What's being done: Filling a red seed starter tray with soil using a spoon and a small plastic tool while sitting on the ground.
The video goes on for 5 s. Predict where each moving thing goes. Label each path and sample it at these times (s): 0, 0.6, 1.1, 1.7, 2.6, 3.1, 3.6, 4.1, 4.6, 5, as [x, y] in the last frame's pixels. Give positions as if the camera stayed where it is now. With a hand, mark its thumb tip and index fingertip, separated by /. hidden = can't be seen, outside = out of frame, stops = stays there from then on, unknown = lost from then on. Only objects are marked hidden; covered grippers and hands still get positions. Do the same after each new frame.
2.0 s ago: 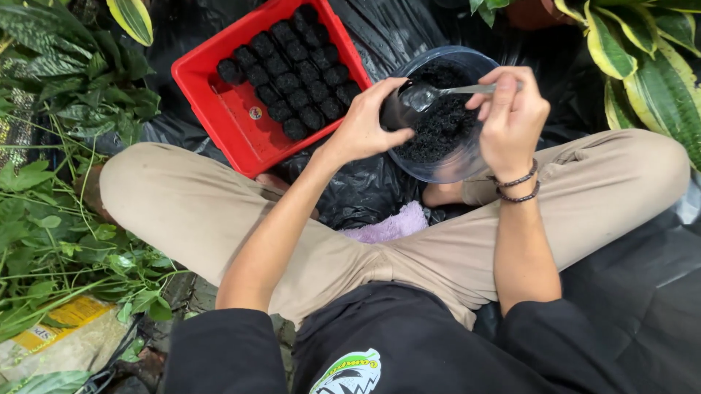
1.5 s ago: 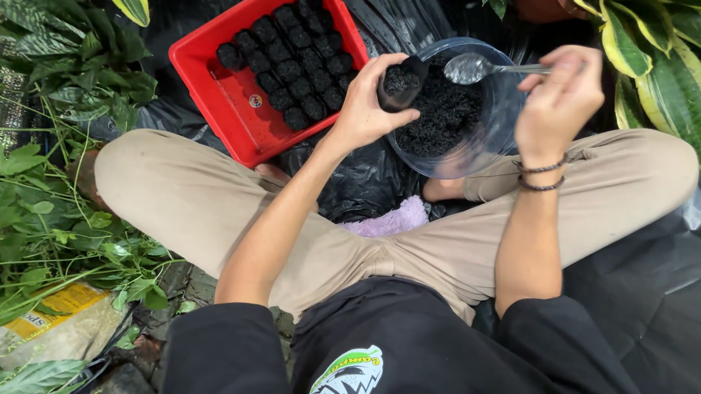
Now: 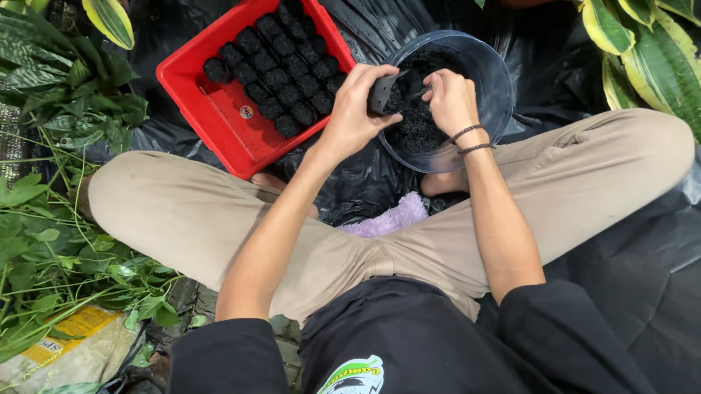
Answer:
metal spoon: [419, 92] [436, 87] [485, 81] [461, 78] [458, 89] [455, 93] stops
small black seedling bag: [384, 95] [383, 97] [396, 99] [402, 98] [402, 107] [404, 111] [402, 110] [397, 103] stops
left hand: [394, 122]/[396, 70] [383, 119]/[391, 77] [389, 118]/[396, 81] [419, 123]/[408, 77] [416, 127]/[421, 84] [400, 133]/[418, 92] [404, 135]/[414, 84] [402, 124]/[409, 76] [404, 122]/[408, 72] [411, 126]/[405, 83]
right hand: [437, 79]/[426, 85] [470, 64]/[454, 71] [543, 50]/[519, 68] [478, 114]/[465, 96] [509, 81]/[478, 87] [499, 70]/[482, 81] [496, 67]/[479, 79] [492, 69]/[475, 79] [499, 68]/[481, 78] [499, 69]/[481, 78]

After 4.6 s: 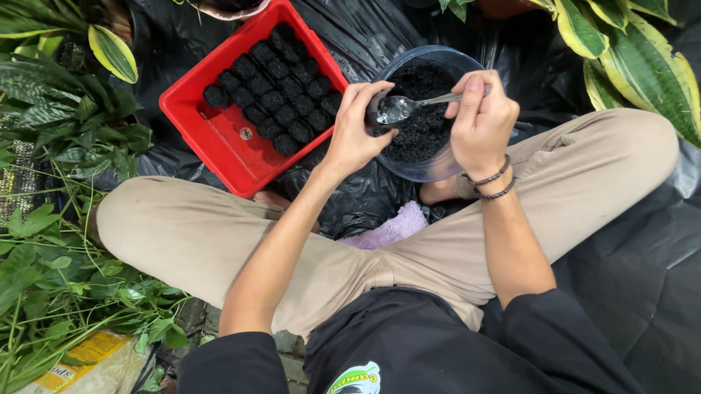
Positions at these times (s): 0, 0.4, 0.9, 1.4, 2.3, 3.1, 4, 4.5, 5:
metal spoon: [429, 102] [430, 101] [431, 104] [430, 106] [441, 93] [403, 126] [400, 93] [395, 99] [440, 93]
small black seedling bag: [381, 114] [382, 115] [380, 119] [382, 122] [380, 118] [360, 96] [359, 94] [358, 94] [366, 105]
left hand: [391, 134]/[389, 87] [398, 137]/[387, 97] [401, 137]/[391, 99] [395, 147]/[392, 101] [386, 142]/[384, 98] [377, 119]/[355, 77] [375, 116]/[354, 78] [368, 117]/[351, 80] [375, 127]/[364, 87]
right hand: [474, 78]/[458, 88] [473, 79]/[458, 88] [476, 75]/[455, 97] [479, 73]/[457, 98] [493, 69]/[476, 76] [405, 127]/[416, 133] [404, 89]/[405, 93] [409, 86]/[404, 90] [476, 70]/[463, 77]

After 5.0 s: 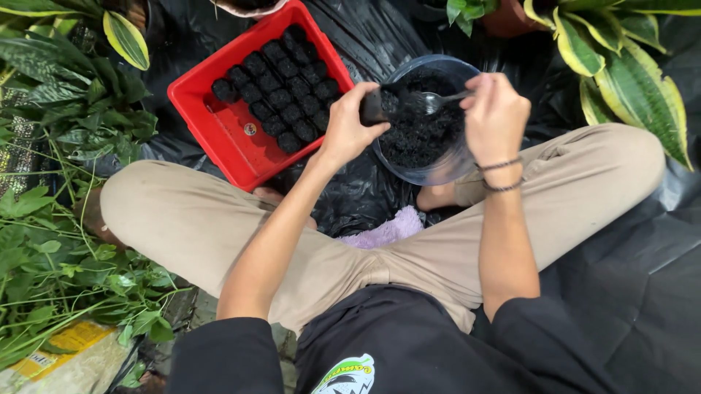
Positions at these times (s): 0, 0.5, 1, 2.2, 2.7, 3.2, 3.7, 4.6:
metal spoon: [449, 98] [453, 90] [430, 91] [437, 108] stops
small black seedling bag: [377, 106] [390, 109] [393, 106] [393, 119] [402, 127] [403, 125] [400, 121] [397, 121]
left hand: [383, 128]/[376, 88] [401, 133]/[395, 90] [405, 131]/[397, 89] [391, 136]/[404, 97] [410, 147]/[415, 107] [410, 147]/[413, 102] [412, 144]/[409, 97] [409, 140]/[408, 101]
right hand: [484, 79]/[471, 85] [498, 82]/[473, 89] [444, 134]/[441, 111] [482, 90]/[460, 103] [487, 87]/[465, 104] [488, 86]/[466, 102] [489, 84]/[469, 96] [485, 86]/[464, 102]

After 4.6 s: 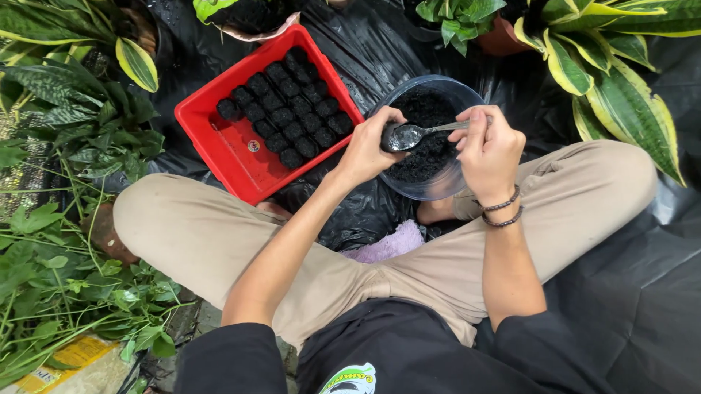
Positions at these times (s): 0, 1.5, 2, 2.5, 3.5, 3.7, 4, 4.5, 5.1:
metal spoon: [437, 129] [436, 130] [437, 128] [437, 124] [412, 123] [408, 123] [403, 123] [439, 114] [457, 105]
small black seedling bag: [395, 138] [399, 140] [398, 140] [394, 138] [376, 117] [376, 119] [374, 117] [379, 120] [403, 128]
left hand: [407, 156]/[405, 120] [406, 163]/[407, 118] [410, 163]/[408, 120] [397, 156]/[403, 117] [378, 135]/[377, 97] [378, 137]/[376, 101] [376, 136]/[375, 99] [374, 140]/[375, 102] [412, 150]/[405, 107]
right hand: [478, 107]/[459, 122] [477, 106]/[459, 120] [476, 103]/[458, 118] [478, 103]/[461, 116] [409, 114]/[414, 117] [411, 115]/[410, 115] [413, 115]/[408, 114] [472, 98]/[460, 101] [502, 109]/[480, 112]

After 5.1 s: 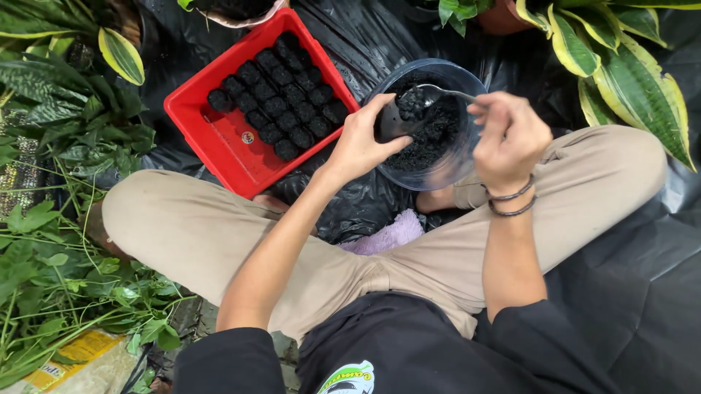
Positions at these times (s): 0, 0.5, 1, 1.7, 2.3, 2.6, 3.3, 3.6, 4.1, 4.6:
metal spoon: [451, 93] [435, 93] [454, 99] [442, 108] [445, 114] [446, 114] [432, 118] [442, 115] [436, 120] [434, 119]
small black seedling bag: [398, 118] [392, 116] [388, 118] [389, 123] [391, 121] [391, 125] stops
left hand: [407, 141]/[399, 96] [407, 135]/[399, 89] [403, 134]/[399, 91] [394, 145]/[404, 96] [386, 142]/[403, 97] [395, 144]/[404, 97] stops
right hand: [498, 96]/[476, 99] [465, 140]/[456, 114] [524, 110]/[495, 105] [492, 98]/[469, 108] [494, 95]/[472, 108] [494, 93]/[472, 104] [481, 97]/[460, 111] [492, 93]/[469, 106] [486, 94]/[465, 111] [482, 98]/[461, 112]

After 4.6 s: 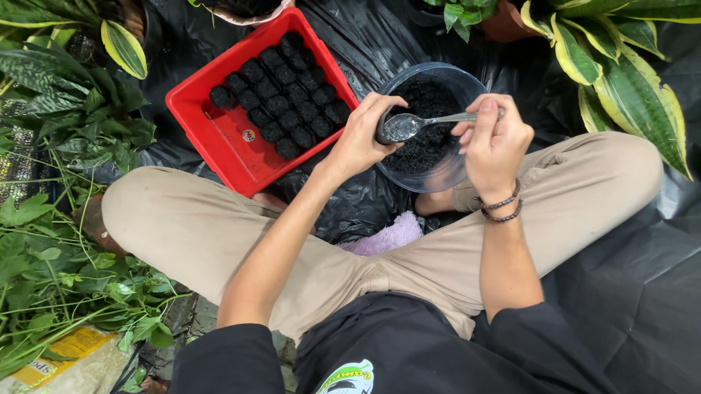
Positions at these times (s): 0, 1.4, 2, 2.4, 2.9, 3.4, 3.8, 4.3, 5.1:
metal spoon: [440, 119] [440, 120] [442, 117] [477, 94] [425, 107] [411, 113] [404, 112] [436, 116] [480, 102]
small black seedling bag: [391, 127] [393, 130] [395, 132] [385, 117] [366, 107] [364, 110] [370, 110] [379, 117] [420, 112]
left hand: [397, 146]/[407, 103] [406, 152]/[408, 108] [403, 154]/[409, 111] [398, 139]/[394, 94] [382, 144]/[371, 81] [378, 142]/[366, 90] [375, 138]/[370, 89] [381, 141]/[377, 97] [429, 143]/[429, 99]
right hand: [489, 99]/[467, 113] [484, 97]/[464, 112] [488, 92]/[469, 108] [529, 84]/[506, 93] [434, 98]/[437, 102] [417, 104]/[414, 105] [416, 103]/[410, 106] [465, 101]/[453, 107] [514, 119]/[497, 110]

